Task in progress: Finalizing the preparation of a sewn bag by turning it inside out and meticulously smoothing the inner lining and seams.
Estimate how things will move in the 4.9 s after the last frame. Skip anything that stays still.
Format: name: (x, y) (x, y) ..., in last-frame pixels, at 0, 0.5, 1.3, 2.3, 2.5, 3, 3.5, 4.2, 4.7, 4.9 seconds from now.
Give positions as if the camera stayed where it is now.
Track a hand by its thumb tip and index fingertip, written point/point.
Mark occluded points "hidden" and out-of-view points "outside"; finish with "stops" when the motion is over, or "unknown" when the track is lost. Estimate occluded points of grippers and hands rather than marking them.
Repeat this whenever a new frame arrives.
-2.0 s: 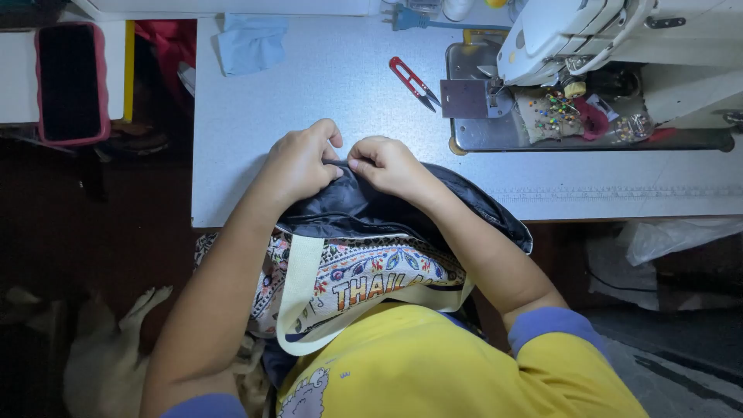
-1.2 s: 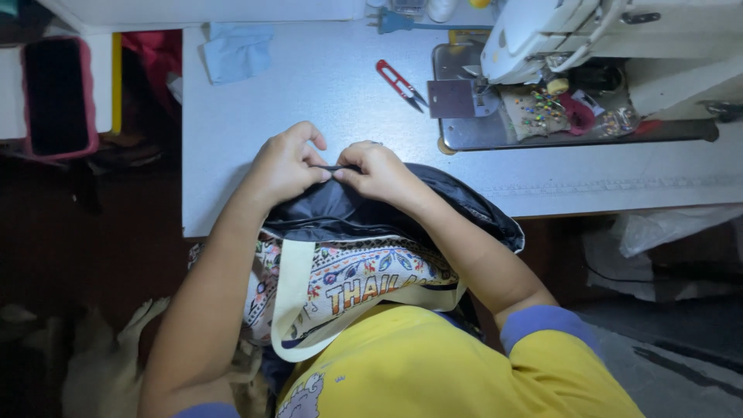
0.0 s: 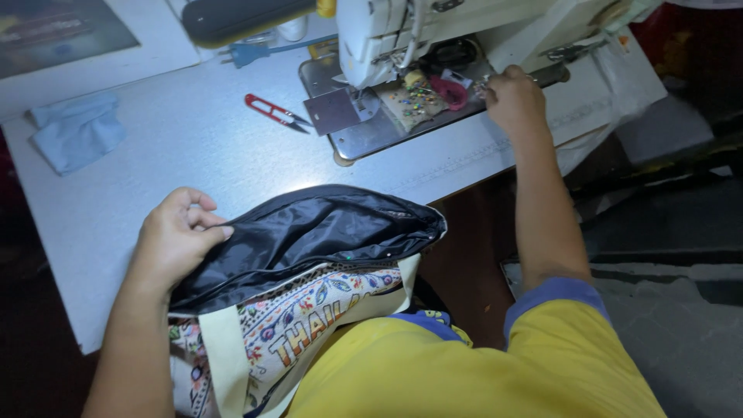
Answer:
left hand: (229, 231)/(214, 213) (225, 238)/(216, 214) (224, 241)/(219, 214) (223, 241)/(218, 214) (223, 241)/(218, 214) (222, 239)/(218, 214) (222, 240)/(216, 214) (219, 239)/(212, 214) (207, 242)/(207, 217) (210, 242)/(207, 214)
right hand: (490, 92)/(490, 91) (408, 149)/(408, 154) (236, 226)/(233, 226) (264, 173)/(267, 175) (246, 205)/(247, 206) (238, 230)/(240, 234) (233, 238)/(238, 244) (235, 240)/(237, 241) (242, 231)/(246, 234) (245, 232)/(246, 234)

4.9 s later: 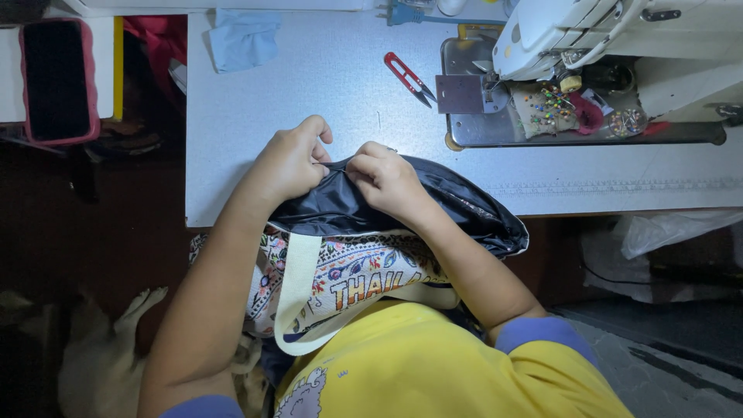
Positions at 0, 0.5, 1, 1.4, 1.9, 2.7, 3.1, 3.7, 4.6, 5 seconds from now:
patterned Thailand tote bag with black lining: (369, 244) (368, 245) (368, 247) (368, 249) (355, 257) (354, 265) (355, 259) (360, 255) (360, 245) (358, 249)
straight sewing pin: (342, 171) (342, 174) (341, 185) (340, 196) (339, 211) (330, 228) (326, 215) hidden hidden hidden
left hand: (321, 171)/(327, 145) (323, 174)/(330, 151) (324, 180)/(335, 159) (326, 188)/(335, 161) (251, 219)/(275, 230) (255, 235)/(274, 243) (257, 222)/(274, 217) (291, 197)/(298, 196) (311, 188)/(303, 166) (319, 208)/(307, 175)
right hand: (351, 174)/(351, 176) (350, 173)/(348, 172) (349, 180)/(352, 180) (344, 184)/(357, 180) (358, 203)/(357, 209) (352, 215)/(347, 207) (365, 211)/(364, 216) (373, 210)/(374, 195) (483, 233)/(473, 216) (503, 248)/(520, 229)

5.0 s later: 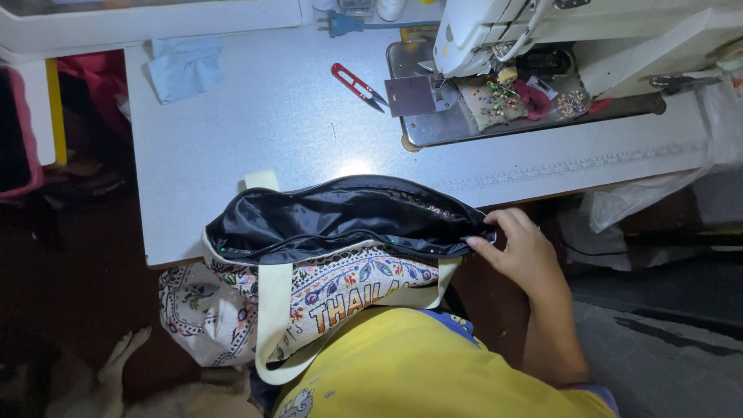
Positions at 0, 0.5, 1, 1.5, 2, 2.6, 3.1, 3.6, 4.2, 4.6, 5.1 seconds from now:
patterned Thailand tote bag with black lining: (331, 264) (352, 269) (309, 277) (302, 275) (310, 278) (311, 276) (311, 281) (317, 286) (318, 281) (313, 283) (320, 279)
left hand: (276, 231)/(259, 199) (234, 252)/(224, 226) (165, 281)/(149, 271) (231, 235)/(217, 220) (267, 242)/(250, 225) (264, 241)/(263, 240) (278, 260)/(273, 261) (281, 228)/(292, 213) (299, 262)/(296, 235) (253, 272)/(265, 247) (267, 247)/(270, 244)
right hand: (471, 243)/(486, 222) (492, 238)/(496, 223) (433, 195)/(431, 175) (345, 217)/(334, 208) (328, 225)/(324, 210) (325, 218)/(323, 218) (333, 218)/(339, 218) (353, 248)/(357, 253) (361, 253)/(356, 244) (328, 251)/(321, 238) (325, 230)/(324, 221)

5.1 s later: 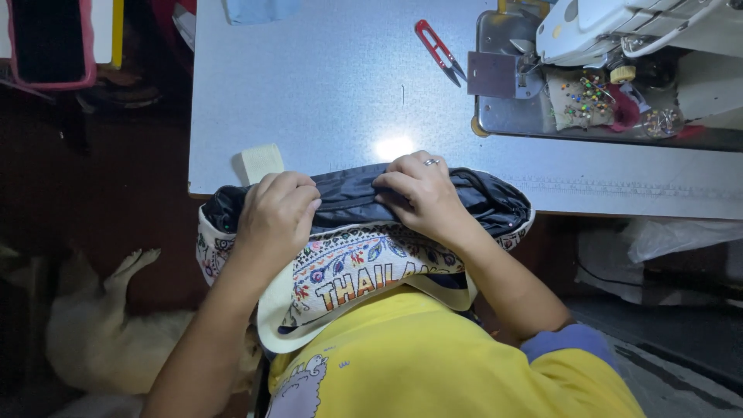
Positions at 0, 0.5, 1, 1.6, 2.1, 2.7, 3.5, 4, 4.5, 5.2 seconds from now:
left hand: (316, 200)/(319, 197) (323, 194)/(319, 182) (315, 182)/(320, 178) (303, 181)/(315, 185) (306, 188)/(312, 198) (309, 187)/(314, 195) (307, 174)/(310, 188) (300, 166)/(295, 142) (349, 172)/(352, 158) (315, 169)/(333, 150)
right hand: (376, 195)/(378, 186) (378, 175)/(378, 172) (379, 167)/(374, 165) (377, 179)/(376, 171) (378, 177)/(377, 171) (374, 170)/(384, 177) (380, 162)/(380, 168) (374, 156)/(380, 153) stops

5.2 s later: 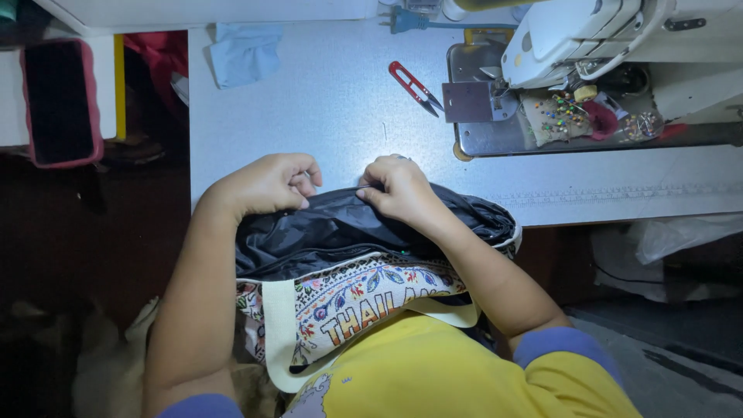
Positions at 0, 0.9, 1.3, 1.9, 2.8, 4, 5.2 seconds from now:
left hand: (305, 211)/(320, 190) (295, 214)/(307, 203) (339, 227)/(321, 191) (327, 219)/(320, 193) (321, 222)/(320, 211) (319, 225)/(325, 203) (366, 242)/(336, 195)
right hand: (359, 191)/(365, 189) (357, 189)/(360, 186) (359, 189)/(357, 179) (360, 208)/(358, 199) (362, 202)/(362, 199) (366, 190)/(362, 190) (369, 190)/(365, 189)

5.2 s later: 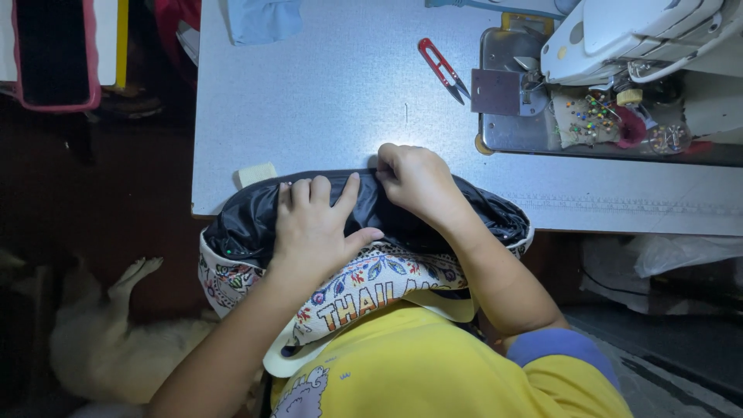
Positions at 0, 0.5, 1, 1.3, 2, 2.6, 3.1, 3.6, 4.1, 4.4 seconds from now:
straight sewing pin: (406, 114) (406, 114) (406, 114) (406, 114) (406, 114) (406, 114) (403, 113) (400, 113) (370, 177) (372, 175)
left hand: (378, 229)/(352, 176) (386, 227)/(364, 175) (380, 229)/(366, 176) (366, 240)/(342, 180) (356, 234)/(326, 179) (378, 233)/(357, 176) (380, 231)/(357, 177) (385, 228)/(358, 171) (376, 229)/(358, 175) (375, 230)/(358, 178)
right hand: (387, 174)/(382, 174) (388, 171)/(388, 172) (386, 196)/(369, 187) (386, 195)/(371, 187) (381, 192)/(369, 185) (384, 198)/(368, 188) (407, 112)/(402, 107) (416, 101)/(417, 106) (380, 166)/(384, 177) (383, 164)/(385, 175)

